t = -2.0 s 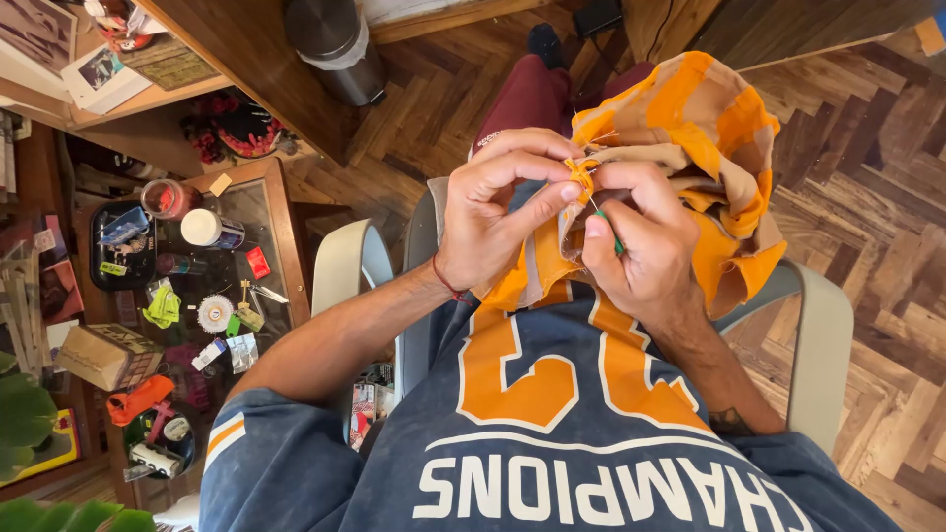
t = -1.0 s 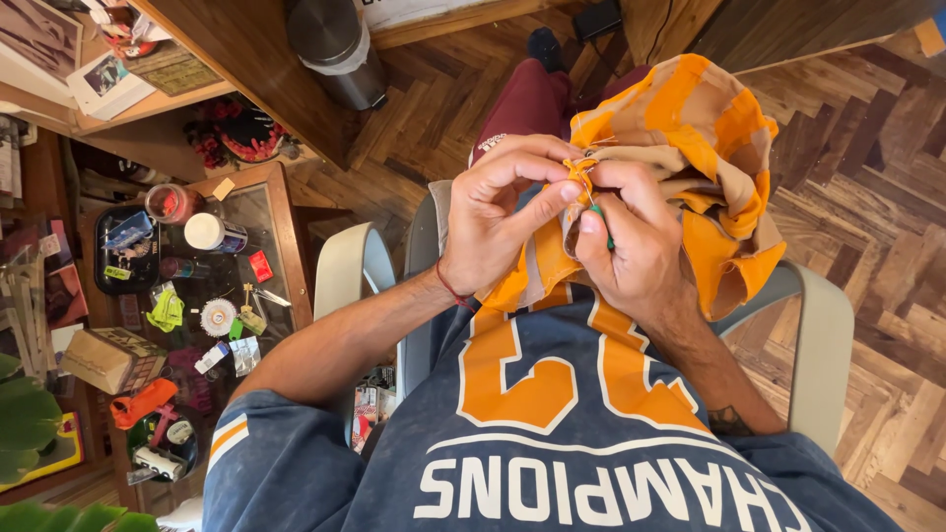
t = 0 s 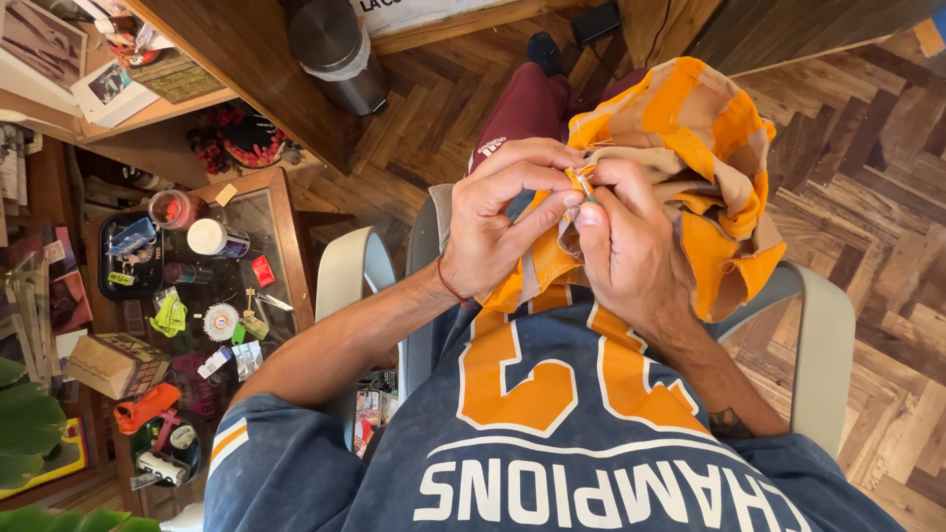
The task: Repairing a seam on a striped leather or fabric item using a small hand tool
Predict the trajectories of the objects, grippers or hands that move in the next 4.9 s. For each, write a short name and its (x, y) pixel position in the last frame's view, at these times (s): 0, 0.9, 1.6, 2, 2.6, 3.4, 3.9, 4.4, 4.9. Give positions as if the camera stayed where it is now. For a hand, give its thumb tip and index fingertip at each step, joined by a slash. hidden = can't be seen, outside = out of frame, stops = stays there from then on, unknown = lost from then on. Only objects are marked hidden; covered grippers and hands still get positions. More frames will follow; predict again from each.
orange and beige striped fabric: (680, 174) (695, 183) (706, 181) (677, 173) (665, 173) (667, 176) (677, 176) (653, 163) (667, 164)
green-handled seam ripper: (591, 198) (679, 141) (687, 145) (626, 201) (609, 229) (626, 192) (636, 168) (635, 196) (642, 216)
left hand: (579, 197)/(576, 191) (577, 184)/(575, 185) (580, 194)/(581, 185) (572, 181)/(572, 180) (575, 187)/(574, 186) (587, 193)/(588, 192) (573, 181)/(574, 182) (553, 181)/(551, 182) (558, 194)/(557, 200)
right hand: (589, 200)/(584, 224) (606, 170)/(657, 180) (603, 177)/(663, 182) (624, 198)/(613, 235) (595, 208)/(598, 240) (614, 199)/(598, 245) (636, 174)/(611, 206) (605, 176)/(628, 214) (553, 197)/(616, 234)

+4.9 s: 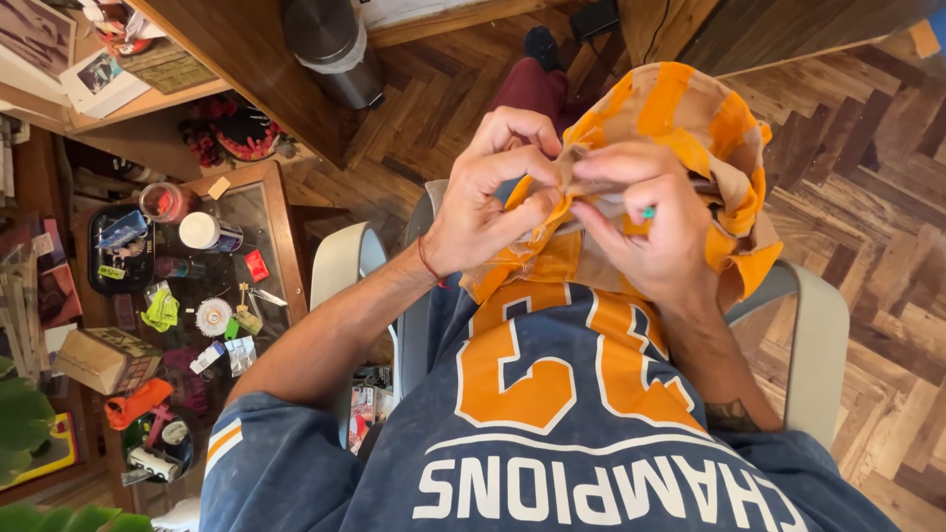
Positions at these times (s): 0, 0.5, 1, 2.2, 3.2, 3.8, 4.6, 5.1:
orange and beige striped fabric: (674, 160) (666, 156) (657, 154) (676, 170) (667, 168) (651, 189) (631, 204) (621, 185)
green-handled seam ripper: (647, 213) (662, 251) (659, 243) (592, 203) (606, 192) (696, 160) (621, 63) hidden
left hand: (562, 189)/(561, 195) (566, 181)/(563, 189) (576, 199)/(571, 195) (568, 175)/(571, 164) (557, 172)/(560, 170) (562, 175)/(563, 176) (533, 175)/(549, 160) (474, 131)/(466, 140)
right hand: (557, 192)/(621, 230) (592, 183)/(646, 254) (603, 172)/(644, 238) (588, 203)/(602, 232) (619, 191)/(616, 252) (596, 175)/(662, 189) (595, 120)/(623, 98) (711, 91)/(733, 65)

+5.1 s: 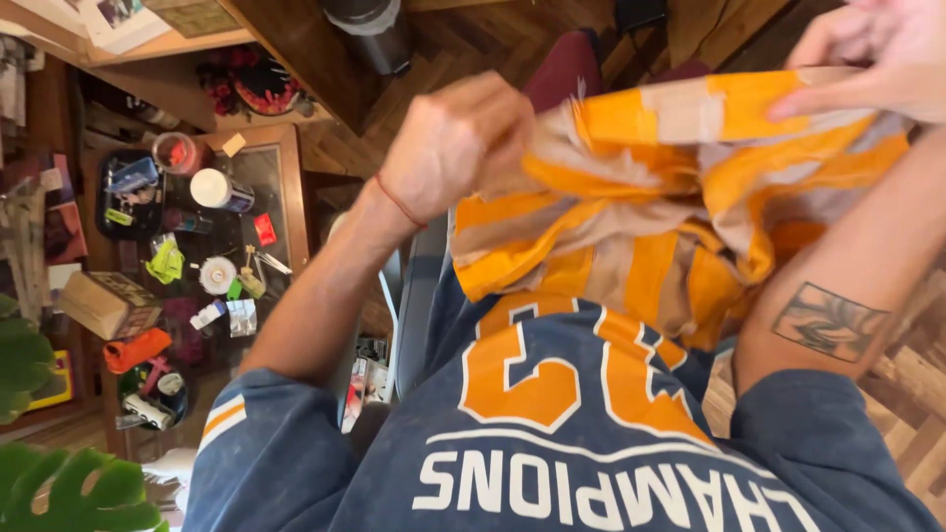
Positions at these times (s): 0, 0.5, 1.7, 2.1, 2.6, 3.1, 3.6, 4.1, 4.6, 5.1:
orange and beige striped fabric: (665, 199) (646, 163) (628, 25) outside outside outside outside stops
green-handled seam ripper: hidden hidden (653, 33) (578, 68) (579, 43) (573, 49) (569, 62) (572, 56) (572, 52) (569, 59)
left hand: (525, 125)/(515, 133) (582, 157)/(580, 145) (568, 90)/(569, 89) (566, 60)/(559, 57) (567, 49)/(562, 44) (568, 37)/(567, 33) (554, 43)/(554, 43) (557, 45)/(557, 43) (554, 57)/(556, 57) (555, 49)/(554, 52)
right hand: (769, 112)/(796, 88) outside (580, 56)/(628, 60) (571, 53)/(575, 95) (580, 23)/(576, 77) (572, 29)/(566, 80) (572, 46)/(574, 94) (576, 37)/(576, 89) (579, 32)/(579, 84) (575, 42)/(575, 92)

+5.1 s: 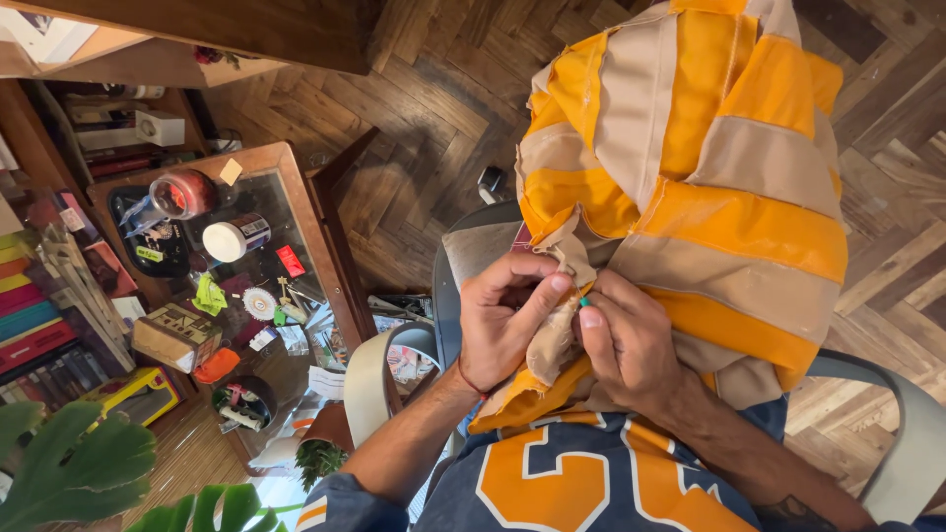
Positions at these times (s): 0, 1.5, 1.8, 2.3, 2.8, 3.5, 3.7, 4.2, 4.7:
orange and beige striped fabric: (680, 210) (679, 202) (677, 211) (670, 215) (677, 225) (682, 227) (682, 226) (687, 229) (687, 221)
green-handled seam ripper: (584, 301) (705, 241) (688, 272) (709, 241) (595, 326) (587, 319) (596, 306) (641, 291) (683, 257)
left hand: (566, 276)/(566, 273) (554, 285)/(553, 283) (569, 295)/(557, 273) (569, 290)/(566, 286) (574, 296)/(564, 289) (577, 303)/(568, 291) (590, 314)/(587, 302) (547, 288)/(543, 287) (565, 297)/(557, 291)
right hand: (589, 304)/(590, 339) (598, 269)/(669, 276) (572, 283)/(649, 298) (589, 273)/(673, 275) (584, 335)/(599, 357) (587, 330)/(597, 352) (598, 316)/(591, 339) (637, 299)/(648, 340) (588, 291)/(667, 302)

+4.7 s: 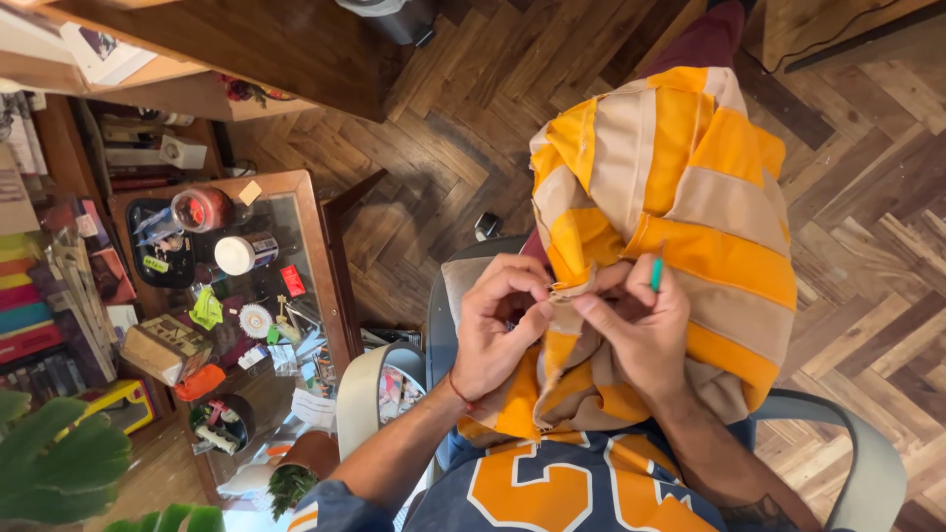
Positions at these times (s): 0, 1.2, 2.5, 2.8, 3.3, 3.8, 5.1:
green-handled seam ripper: (656, 273) (588, 330) (657, 270) (665, 261) (672, 257) (581, 336) (657, 271)
left hand: (555, 304)/(549, 299) (559, 303)/(556, 302) (569, 314)/(567, 311) (554, 298)/(551, 301) (565, 304)/(564, 304) (556, 304)/(555, 304) (549, 309)/(550, 309)
right hand: (576, 301)/(644, 313) (587, 333)/(599, 372) (580, 297)/(637, 303) (590, 288)/(648, 294) (600, 286)/(653, 292) (592, 338)/(592, 375) (566, 314)/(631, 297)

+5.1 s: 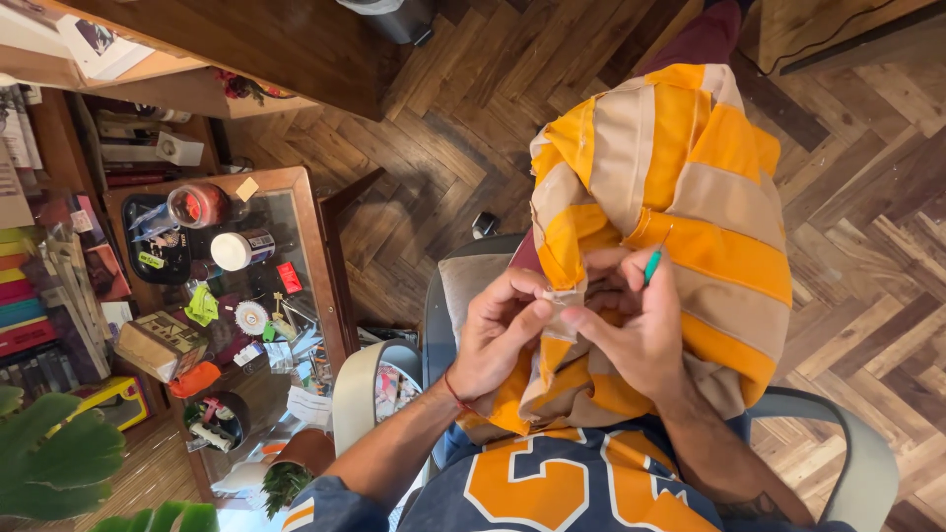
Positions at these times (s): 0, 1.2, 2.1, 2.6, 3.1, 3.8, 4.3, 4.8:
green-handled seam ripper: (652, 265) (651, 270) (585, 333) (582, 328) (575, 317) (654, 303) (632, 366) (640, 373)
left hand: (545, 303)/(546, 303) (551, 303)/(558, 304) (546, 306)/(551, 304) (542, 302)/(549, 301) (552, 303)/(561, 306) (544, 318)/(539, 315) (548, 312)/(528, 296) (564, 323)/(558, 309)
right hand: (562, 308)/(626, 291) (569, 290)/(619, 300) (564, 324)/(575, 350) (565, 323)/(578, 347) (558, 313)/(577, 342) (561, 301)/(632, 323) (576, 300)/(617, 354) (585, 312)/(622, 355)

